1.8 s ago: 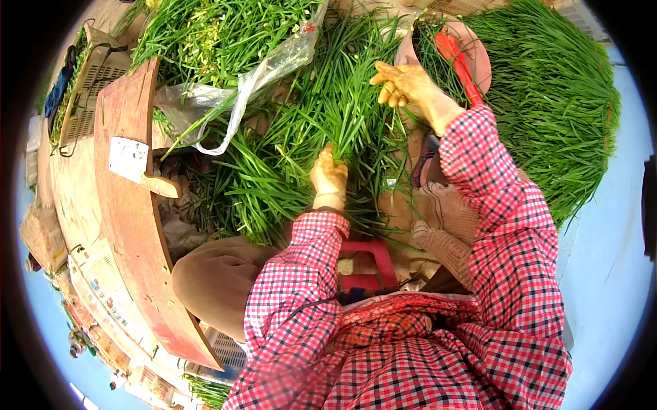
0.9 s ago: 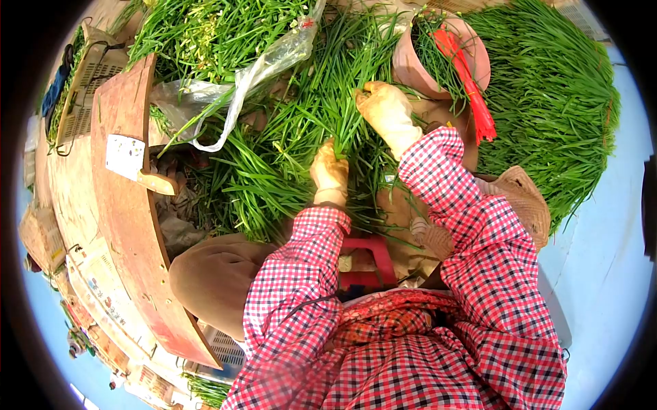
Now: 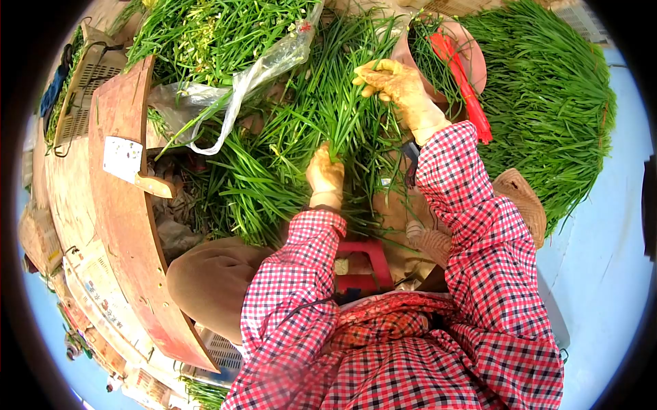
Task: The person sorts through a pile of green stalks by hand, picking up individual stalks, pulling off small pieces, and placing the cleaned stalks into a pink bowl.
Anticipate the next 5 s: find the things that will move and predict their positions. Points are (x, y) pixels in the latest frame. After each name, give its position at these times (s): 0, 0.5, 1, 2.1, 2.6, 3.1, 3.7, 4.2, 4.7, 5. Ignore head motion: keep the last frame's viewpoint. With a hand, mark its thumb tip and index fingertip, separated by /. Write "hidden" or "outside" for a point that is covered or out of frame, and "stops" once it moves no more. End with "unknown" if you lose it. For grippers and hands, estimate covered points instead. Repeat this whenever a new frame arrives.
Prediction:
bunch of green chive stalks: (341, 125) (342, 125) (337, 125) (332, 127) (318, 122) (308, 126) (307, 120) (285, 134) (244, 168) (244, 163)
left hand: (315, 149)/(323, 141) (324, 150)/(328, 140) (327, 148)/(322, 143) (327, 151)/(326, 147) (327, 144)/(325, 143) (306, 144)/(320, 141) (301, 136)/(322, 133) (302, 137)/(306, 139) (249, 156)/(261, 163) (266, 161)/(252, 167)
right hand: (365, 72)/(357, 71) (353, 85)/(350, 89) (427, 74)/(432, 73) (372, 69)/(356, 73) (373, 59)/(360, 59) (388, 68)/(373, 72) (386, 47)/(369, 50) (383, 56)/(374, 55) (457, 39)/(466, 39) (308, 139)/(334, 130)

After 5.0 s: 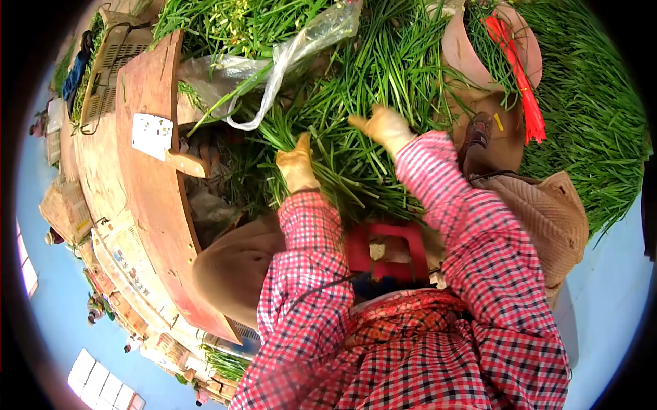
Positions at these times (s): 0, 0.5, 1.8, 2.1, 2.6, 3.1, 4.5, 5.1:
small bunch of green chive leaves: hidden hidden (351, 98) (358, 100) (363, 104) (364, 102) (367, 104) (295, 132)
left hand: (305, 137)/(291, 142) (338, 102)/(319, 103) (364, 110)/(365, 101) (369, 114)/(375, 107) (381, 116)/(384, 113) (382, 127)/(385, 121) (376, 122)/(387, 131) (291, 149)/(285, 149)
right hand: (351, 118)/(380, 109) (366, 146)/(370, 134) (398, 123)/(400, 115) (388, 53)/(389, 43) (392, 49)/(385, 49) (418, 41)/(406, 43) (414, 44)/(406, 47) (528, 28)/(524, 34)

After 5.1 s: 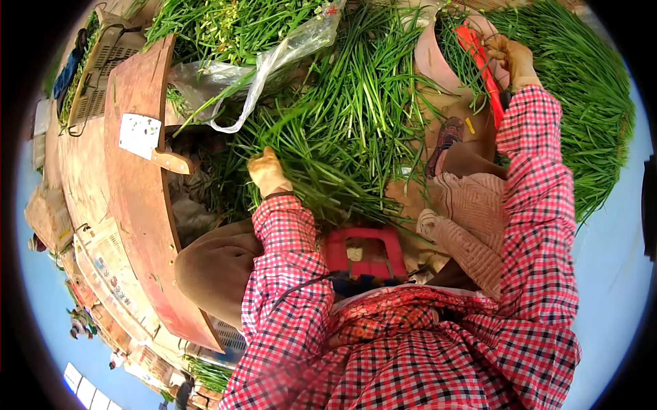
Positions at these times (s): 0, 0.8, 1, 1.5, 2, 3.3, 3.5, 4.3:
thin budded chive stems: hidden hidden hidden hidden hidden (389, 76) (400, 87) (409, 65)
left hand: (270, 155)/(265, 155) (319, 83)/(298, 79) (329, 77)/(313, 79) (344, 108)/(340, 107) (343, 114)/(338, 111) (299, 101)/(279, 102) (346, 83)/(342, 80) (384, 92)/(381, 93)
right hand: (498, 34)/(495, 40) (361, 100)/(380, 85) (363, 102)/(380, 88) (382, 123)/(399, 104) (355, 82)/(357, 81) (404, 77)/(398, 73) (411, 83)/(404, 81) (407, 61)/(401, 63)

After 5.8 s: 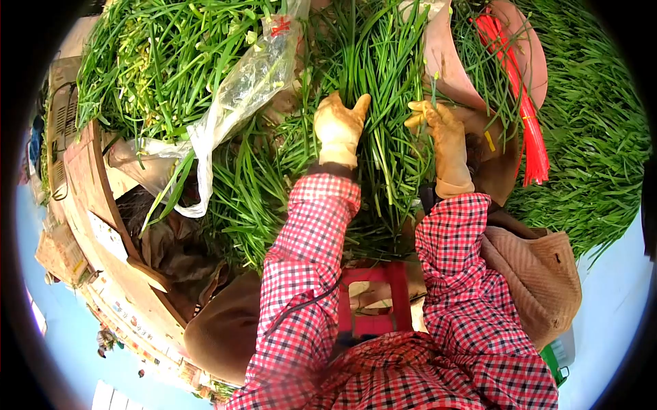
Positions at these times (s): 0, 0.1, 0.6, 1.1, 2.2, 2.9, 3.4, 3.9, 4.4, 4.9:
thin budded chive stems: (432, 97) (435, 93) (456, 95) outside (554, 4) hidden hidden hidden hidden hidden
bunch of long green chive stalks: (352, 72) (351, 72) (357, 125) (359, 130) (353, 139) (336, 133) (334, 132) (364, 137) (363, 143) (368, 147)
left hand: (368, 98)/(332, 93) (362, 92)/(337, 93) (351, 162)/(349, 154) (345, 183)/(342, 169) (338, 180)/(333, 174) (323, 182)/(322, 173) (325, 185)/(323, 173) (342, 183)/(339, 178) (342, 191)/(338, 182) (346, 190)/(344, 186)
right hand: (430, 106)/(417, 104) (432, 108)/(417, 107) (463, 94)/(445, 85) outside (555, 19)/(550, 13) (398, 40)/(392, 61) (378, 67)/(362, 66) (396, 74)/(390, 74) (516, 31)/outside (367, 89)/(366, 87)

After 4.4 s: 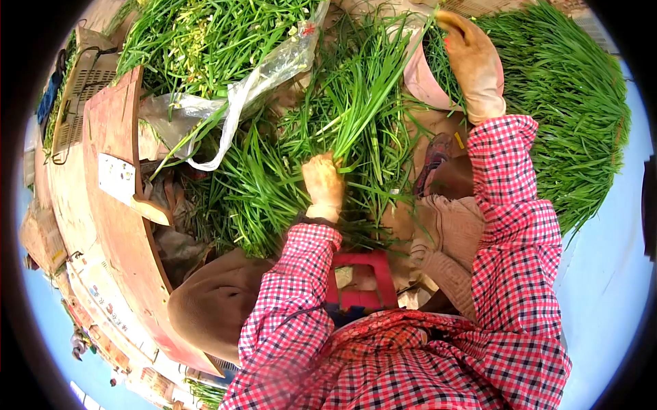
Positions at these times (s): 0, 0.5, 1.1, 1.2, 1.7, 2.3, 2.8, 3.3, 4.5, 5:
bunch of long green chive stalks: (354, 123) (358, 127) (363, 132) (369, 133) (369, 125) (364, 124) (360, 127) (316, 125) (311, 124) (325, 131)
left hand: (336, 164)/(333, 155) (338, 164)/(337, 159) (344, 162)/(344, 161) (346, 162)/(346, 161) (345, 159)/(345, 154) (342, 157)/(340, 150) (336, 158)/(333, 154) (304, 162)/(300, 156) (311, 158)/(300, 153) (313, 168)/(311, 162)
right hand: (450, 29)/(444, 12) (359, 81)/(358, 80) (376, 96)/(373, 92) (383, 102)/(377, 95) (393, 81)/(392, 75) (404, 78)/(407, 73) (422, 93)/(415, 84) (473, 80)/(487, 78) (339, 87)/(332, 89) (346, 111)/(346, 106)

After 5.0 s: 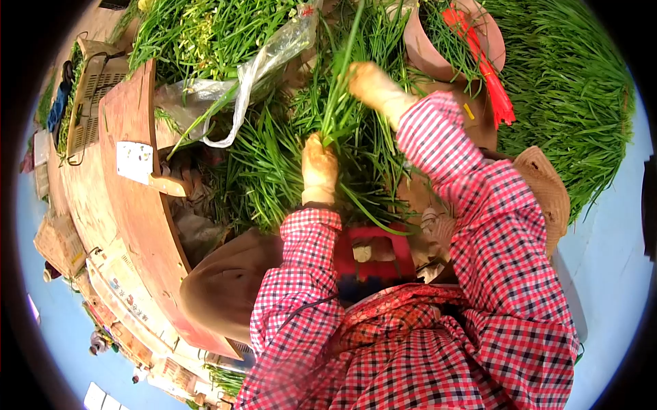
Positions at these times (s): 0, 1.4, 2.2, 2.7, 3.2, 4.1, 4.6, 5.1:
bunch of green chive stalks: hidden (381, 87) (353, 95) (324, 100) (340, 103) (372, 108) (360, 110) (377, 105)
left hand: (324, 143)/(322, 136) (369, 114)/(347, 109) (356, 111)/(361, 117) (344, 129)/(348, 128) (356, 147)/(362, 140) (371, 146)/(357, 139) (368, 142)/(356, 134) (376, 141)/(375, 129)
right hand: (356, 84)/(355, 79) (382, 117)/(387, 103) (540, 161)/(538, 154) (480, 147)/(476, 117) (383, 9)/(375, 8) (298, 48)/(308, 22) (319, 59)/(324, 67) (365, 4)/(360, 14)

